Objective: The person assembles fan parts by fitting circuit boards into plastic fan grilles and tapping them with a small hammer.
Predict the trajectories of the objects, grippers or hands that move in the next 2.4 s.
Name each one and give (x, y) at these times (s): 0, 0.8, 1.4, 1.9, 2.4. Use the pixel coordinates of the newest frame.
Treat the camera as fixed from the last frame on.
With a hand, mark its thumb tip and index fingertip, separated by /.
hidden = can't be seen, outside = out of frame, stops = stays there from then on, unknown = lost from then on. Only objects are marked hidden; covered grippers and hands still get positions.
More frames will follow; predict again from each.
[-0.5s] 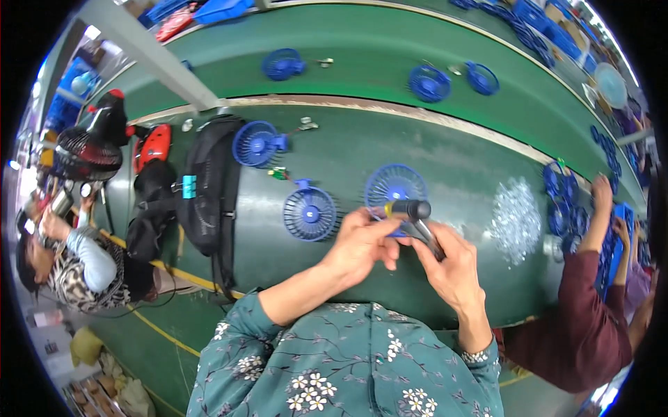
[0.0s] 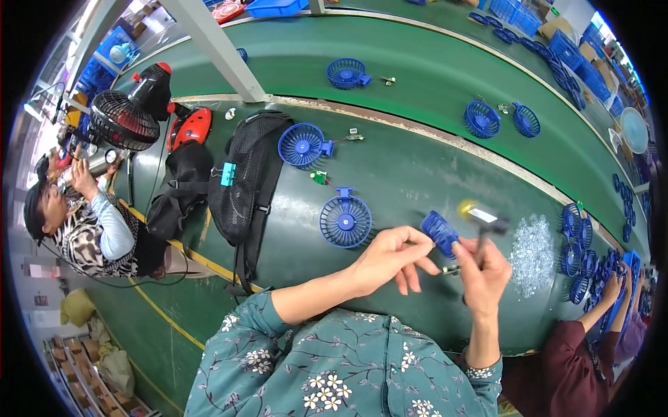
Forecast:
small hammer with yellow and black head: (482, 234) (482, 247) (517, 220) (528, 220) (519, 219)
blue fan grille with wired circuit board: (440, 234) (421, 240) (416, 249) stops
left hand: (427, 242)/(426, 247) (420, 269)/(429, 251) (414, 275)/(423, 235) (409, 272)/(421, 229) (410, 267)/(425, 223)
right hand: (456, 248)/(458, 245) (472, 267)/(476, 252) (514, 235)/(519, 237) (521, 235)/(524, 238) (506, 236)/(508, 237)

